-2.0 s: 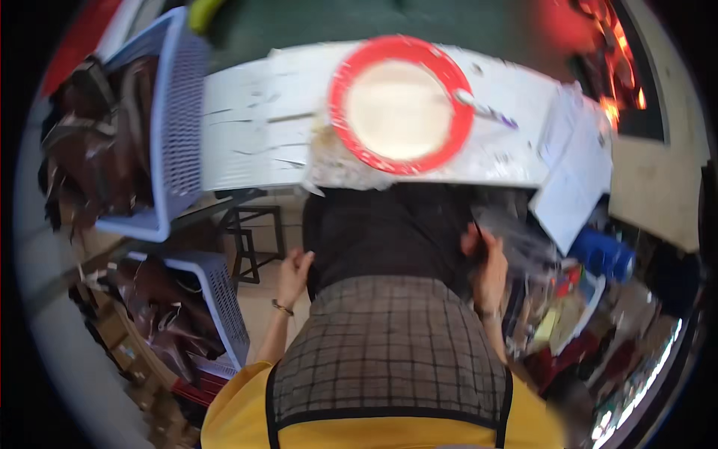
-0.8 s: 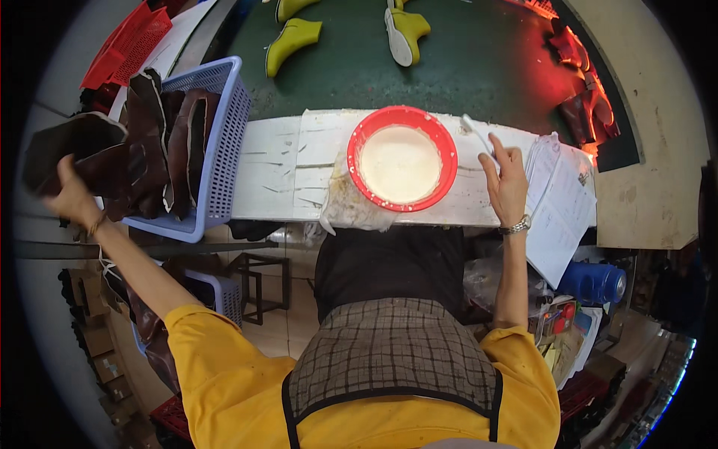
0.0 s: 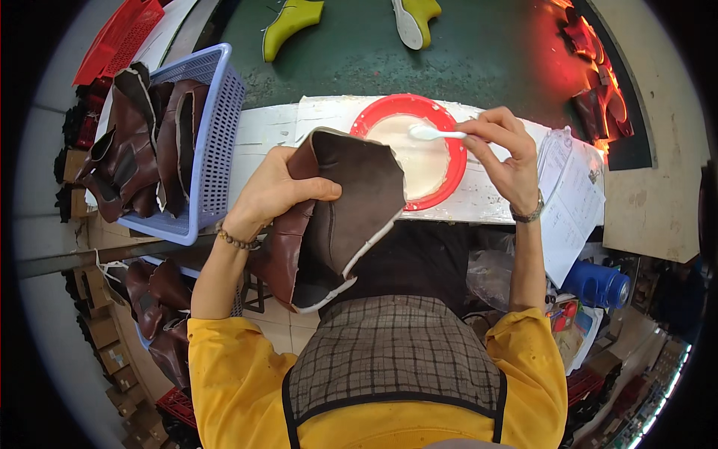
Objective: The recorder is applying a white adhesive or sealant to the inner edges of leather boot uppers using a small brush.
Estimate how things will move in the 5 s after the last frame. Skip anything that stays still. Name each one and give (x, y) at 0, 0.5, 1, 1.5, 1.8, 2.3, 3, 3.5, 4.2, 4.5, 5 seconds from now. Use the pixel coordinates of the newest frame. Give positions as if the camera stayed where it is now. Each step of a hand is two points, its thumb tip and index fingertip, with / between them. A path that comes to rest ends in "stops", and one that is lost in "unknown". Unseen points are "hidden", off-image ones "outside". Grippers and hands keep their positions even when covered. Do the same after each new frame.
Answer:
white and purple toothbrush: (451, 135) (415, 138) (398, 117) (440, 142) (448, 143) (433, 131) (422, 134) (417, 150) (399, 189) (442, 149) (422, 151)
brown leather boot upper: (331, 213) (311, 169) (319, 201) (279, 147) (286, 155) (294, 144) (332, 139) (335, 116) (311, 112) (276, 138) (316, 195)
left hand: (334, 188)/(333, 176) (301, 137)/(298, 129) (317, 171)/(320, 155) (286, 138)/(247, 104) (300, 218)/(260, 145) (289, 209)/(270, 154) (318, 220)/(304, 167) (322, 182)/(306, 121) (301, 155)/(267, 103) (270, 220)/(239, 165) (252, 260)/(269, 190)
right hand: (467, 140)/(462, 126) (430, 148)/(428, 132) (423, 121)/(415, 108) (452, 145)/(455, 143) (467, 147)/(471, 143) (450, 143)/(449, 131) (439, 141)/(437, 127) (433, 157)/(432, 142) (422, 191)/(418, 178) (454, 149)/(455, 145) (448, 147)/(444, 133)

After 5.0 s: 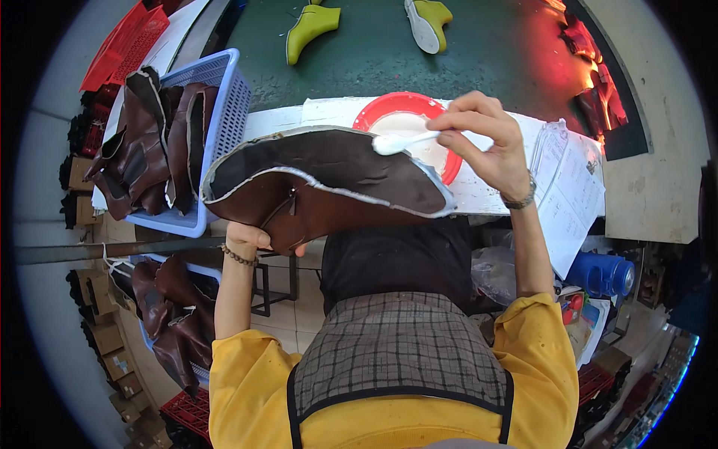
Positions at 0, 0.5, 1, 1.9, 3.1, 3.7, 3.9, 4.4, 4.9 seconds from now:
white and purple toothbrush: (417, 138) (385, 116) (368, 111) (482, 99) (468, 101) (472, 91) (454, 102) (437, 136) (445, 118)
brown leather boot upper: (320, 189) (329, 195) (370, 196) (329, 64) (376, 9) stops
brown leather boot upper: hidden hidden hidden hidden hidden (201, 159) (288, 114) (299, 155) (303, 180)
left hand: (258, 250)/(275, 184) (252, 253)/(307, 188) (300, 235)/(351, 195) (299, 113)/(324, 101) (155, 319)/(135, 305) (198, 230)/(179, 208) (263, 180)/(276, 148) (324, 172)/(299, 107) (301, 154)/(307, 144)
right hand: (442, 136)/(437, 122) (412, 113)/(401, 103) (393, 104)/(384, 89) (482, 98)/(477, 95) (469, 111)/(467, 106) (476, 100)/(471, 96) (471, 105)/(468, 97) (449, 140)/(450, 137) (457, 122)/(456, 109)

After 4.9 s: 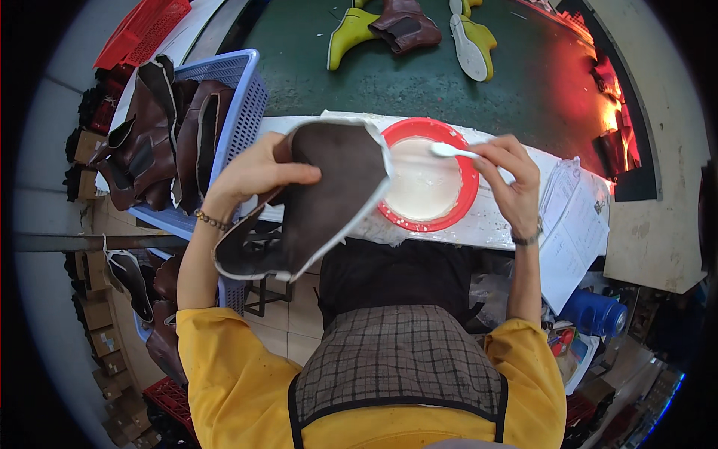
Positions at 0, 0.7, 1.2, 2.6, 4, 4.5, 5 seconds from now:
white and purple toothbrush: (464, 153) (437, 150) (470, 162) (424, 187) (449, 162) (455, 157) (443, 144)
brown leather boot upper: (314, 200) (327, 150) (308, 164) (348, 118) (316, 182) (332, 192) (368, 207)
left hand: (314, 174)/(321, 162) (315, 117)/(309, 105) (307, 227)/(290, 150) (340, 143)/(330, 109) (240, 196)/(241, 204) (272, 225)/(281, 213) (298, 234)/(313, 223)
right hand: (476, 158)/(477, 144) (448, 171)/(448, 159) (481, 174)/(483, 170) (440, 195)/(440, 181) (463, 168)/(463, 156) (470, 163)/(470, 159) (459, 150)/(457, 139)

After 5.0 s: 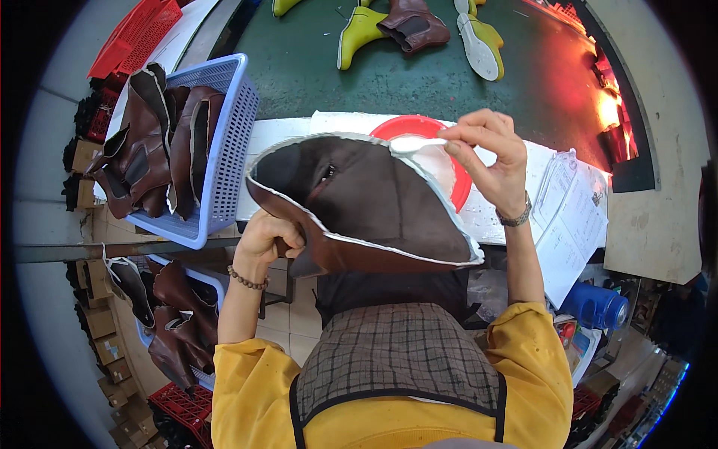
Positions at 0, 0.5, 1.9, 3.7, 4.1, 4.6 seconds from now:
white and purple toothbrush: (431, 141) (404, 145) (454, 71) (439, 157) (428, 163) (455, 162)
brown leather boot upper: (359, 208) (396, 242) (400, 69) (423, 78) stops
brown leather boot upper: (147, 139) (147, 139) (147, 139) (338, 208) (320, 167) (297, 161)
left hand: (291, 238)/(305, 226) (329, 259)/(355, 237) (378, 97)/(387, 95) (345, 174)/(341, 170) (313, 127)/(305, 120) (294, 225)/(277, 154)
right hand: (448, 147)/(446, 135) (430, 137)/(422, 128) (448, 77)/(463, 58) (453, 164)/(453, 151) (442, 172)/(443, 160) (469, 168)/(471, 162)

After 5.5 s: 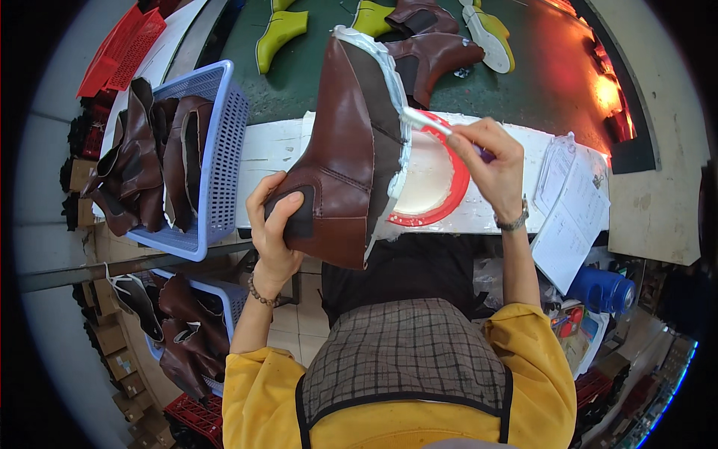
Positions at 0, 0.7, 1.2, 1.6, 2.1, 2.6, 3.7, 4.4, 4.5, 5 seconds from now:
white and purple toothbrush: (443, 129) (411, 183) (446, 153) (416, 152) (431, 155) (395, 154) (499, 131) (492, 127) (496, 128) (506, 124)
brown leather boot upper: (432, 62) (432, 62) (432, 62) (432, 62) (432, 62) (432, 62) (432, 62) (436, 62) (439, 60) (449, 69)
brown leather boot upper: (348, 157) (326, 126) (302, 159) (330, 196) (343, 206) (390, 233) outside (334, 7) stops
left hand: (316, 212)/(294, 190) (306, 167)/(278, 130) (265, 208)/(261, 185) (270, 232)/(287, 202) (283, 236)/(300, 198) (320, 251)/(352, 218) (300, 21)/outside (461, 70)/(468, 35) (463, 56)/(456, 15) (285, 195)/(267, 182)
right hand: (450, 141)/(452, 129) (427, 190)/(426, 172) (458, 156)/(461, 153) (446, 154)/(443, 138) (453, 162)/(449, 146) (425, 150)/(417, 135) (498, 146)/(492, 141) (488, 144)/(485, 138) (494, 144)/(489, 136) (501, 127)/(496, 121)

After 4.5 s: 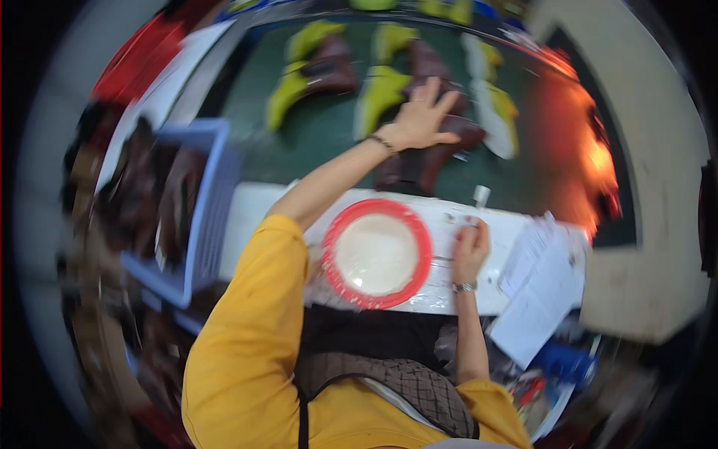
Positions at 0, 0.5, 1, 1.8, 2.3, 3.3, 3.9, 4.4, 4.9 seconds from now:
white and purple toothbrush: (476, 213) (486, 210) (492, 214) (422, 251) (437, 243) (379, 236) (413, 244) (419, 248) (419, 246)
brown leather boot upper: (123, 314) (123, 314) (124, 310) (279, 251) (275, 242) (295, 299) (287, 236) (274, 233) (288, 229)
left hand: (454, 139)/(454, 94) (267, 260)/(252, 243) (116, 339)/(114, 342) (270, 274)/(262, 243) (271, 227)/(263, 199) (300, 273)/(308, 245) (280, 201)/(275, 187) (262, 185)/(261, 172) (292, 265)/(269, 191)
right hand: (471, 229)/(468, 221) (481, 213)/(477, 206) (487, 217)/(482, 209) (435, 254)/(440, 250) (447, 255)/(449, 245) (392, 240)/(390, 230) (425, 243)/(426, 240) (430, 254)/(433, 249) (432, 253)/(433, 247)

